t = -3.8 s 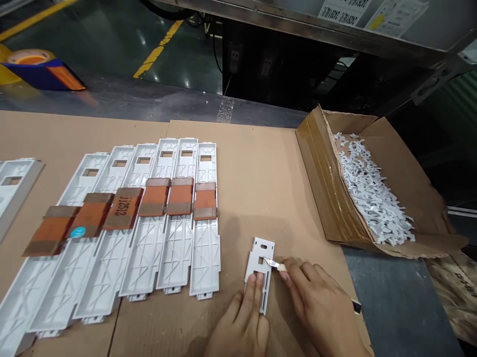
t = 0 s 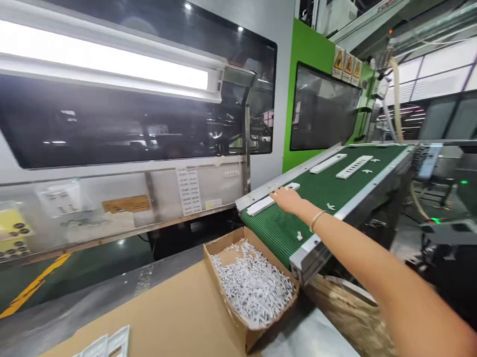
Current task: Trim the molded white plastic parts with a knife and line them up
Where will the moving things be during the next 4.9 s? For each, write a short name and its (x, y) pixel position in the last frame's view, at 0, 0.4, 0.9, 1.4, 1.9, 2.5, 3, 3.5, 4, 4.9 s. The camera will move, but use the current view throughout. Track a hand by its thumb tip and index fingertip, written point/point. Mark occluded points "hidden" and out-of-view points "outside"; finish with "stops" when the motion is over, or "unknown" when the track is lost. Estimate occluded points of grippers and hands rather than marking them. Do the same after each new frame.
long white plastic part with square hole: (270, 200) (274, 196) outside hidden hidden hidden hidden hidden hidden hidden
right hand: (272, 202)/(272, 197) (248, 204)/(248, 199) unknown

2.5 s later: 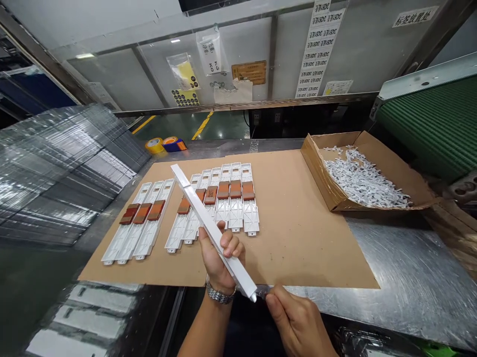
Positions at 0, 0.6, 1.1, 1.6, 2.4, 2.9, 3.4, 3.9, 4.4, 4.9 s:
long white plastic part with square hole: (213, 233) (217, 232) (218, 232) (219, 233) (218, 222) (208, 225) (198, 227) (196, 228) (233, 249) (216, 252)
trimming knife: (266, 296) (268, 297) (268, 297) (268, 299) (278, 303) (287, 281) (284, 279) (286, 278) (350, 271) (341, 289)
left hand: (203, 229)/(221, 225) (207, 229)/(225, 224) (208, 228)/(227, 225) (209, 229)/(228, 225) (214, 227)/(230, 217) unknown
right hand: (269, 296)/(276, 318) (271, 297)/(279, 319) (271, 297)/(281, 322) (271, 298)/(282, 321) (283, 305)/(271, 312) (290, 297)/(286, 272) (287, 294)/(285, 267) (291, 295)/(293, 267) (326, 262)/(333, 238) (309, 280)/(302, 278)

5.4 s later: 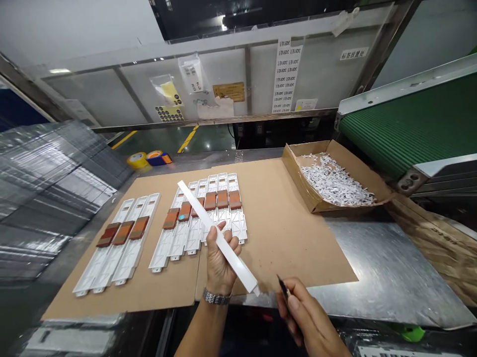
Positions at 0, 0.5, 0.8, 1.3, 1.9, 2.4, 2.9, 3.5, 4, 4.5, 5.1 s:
long white plastic part with square hole: (218, 237) (221, 239) (221, 239) (222, 239) (224, 239) (224, 240) (225, 239) (221, 233) (209, 234) (183, 235) (183, 234)
trimming knife: (285, 291) (265, 304) (264, 303) (264, 304) (266, 304) (266, 304) (265, 307) (292, 282) (287, 282) (277, 282) (275, 281)
left hand: (217, 225)/(224, 223) (218, 226)/(227, 226) (220, 226)/(228, 226) (221, 227)/(229, 227) (223, 226)/(230, 227) (223, 226)/(230, 227) (224, 226)/(230, 228) (236, 238)/(222, 221) (237, 251)/(222, 234) (235, 251)/(209, 232) (234, 250)/(204, 230)
right hand: (289, 291)/(278, 301) (269, 305)/(280, 328) (267, 306)/(273, 329) (266, 307)/(272, 329) (268, 307)/(273, 330) (267, 308)/(276, 330) (265, 312)/(275, 336) (276, 268)/(274, 268) (290, 261)/(273, 262) (281, 290)/(274, 273) (278, 289)/(272, 274)

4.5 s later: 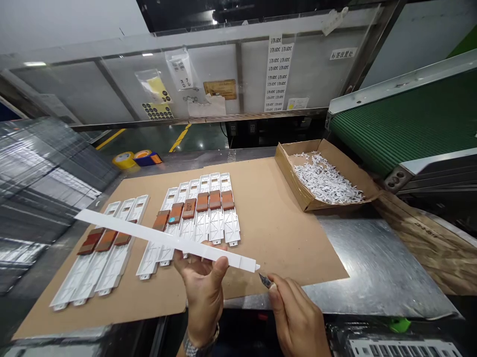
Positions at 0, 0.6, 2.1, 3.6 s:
long white plastic part with square hole: (170, 241) (170, 240) (264, 257) (264, 238)
trimming knife: (270, 285) (268, 284) (307, 249) (272, 218)
left hand: (225, 255)/(198, 236) (224, 255)/(193, 234) (265, 269)/(257, 257) (264, 245)/(271, 237)
right hand: (274, 292)/(266, 275) (271, 292)/(265, 276) (307, 255)/(301, 239) (272, 214)/(279, 223)

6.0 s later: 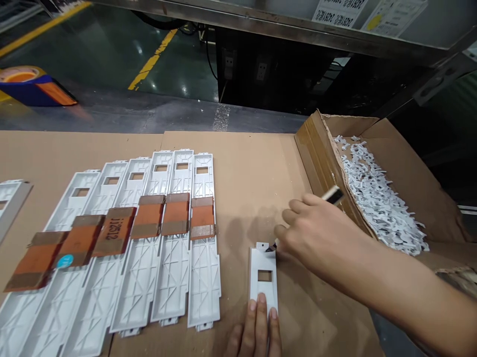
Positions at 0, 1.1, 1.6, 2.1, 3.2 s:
long white plastic part with square hole: (263, 303) (265, 311) outside (284, 332) (273, 325)
trimming knife: (317, 208) (308, 275) (362, 309) outside (289, 311)
left hand: (265, 334)/(274, 311) outside/(281, 318) outside outside/(289, 331) outside/(264, 310)
right hand: (284, 237)/(292, 244) (301, 277)/(294, 259) unknown

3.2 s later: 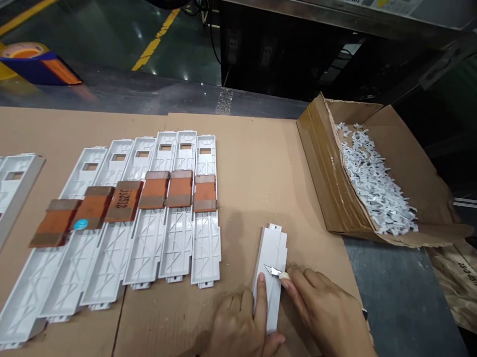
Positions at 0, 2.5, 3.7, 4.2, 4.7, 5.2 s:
long white plastic part with square hole: (268, 288) outside hidden hidden hidden hidden
trimming knife: (283, 276) outside outside outside outside outside
left hand: (281, 327)/(261, 276) outside unknown
right hand: (287, 281)/(289, 276) outside outside outside outside unknown

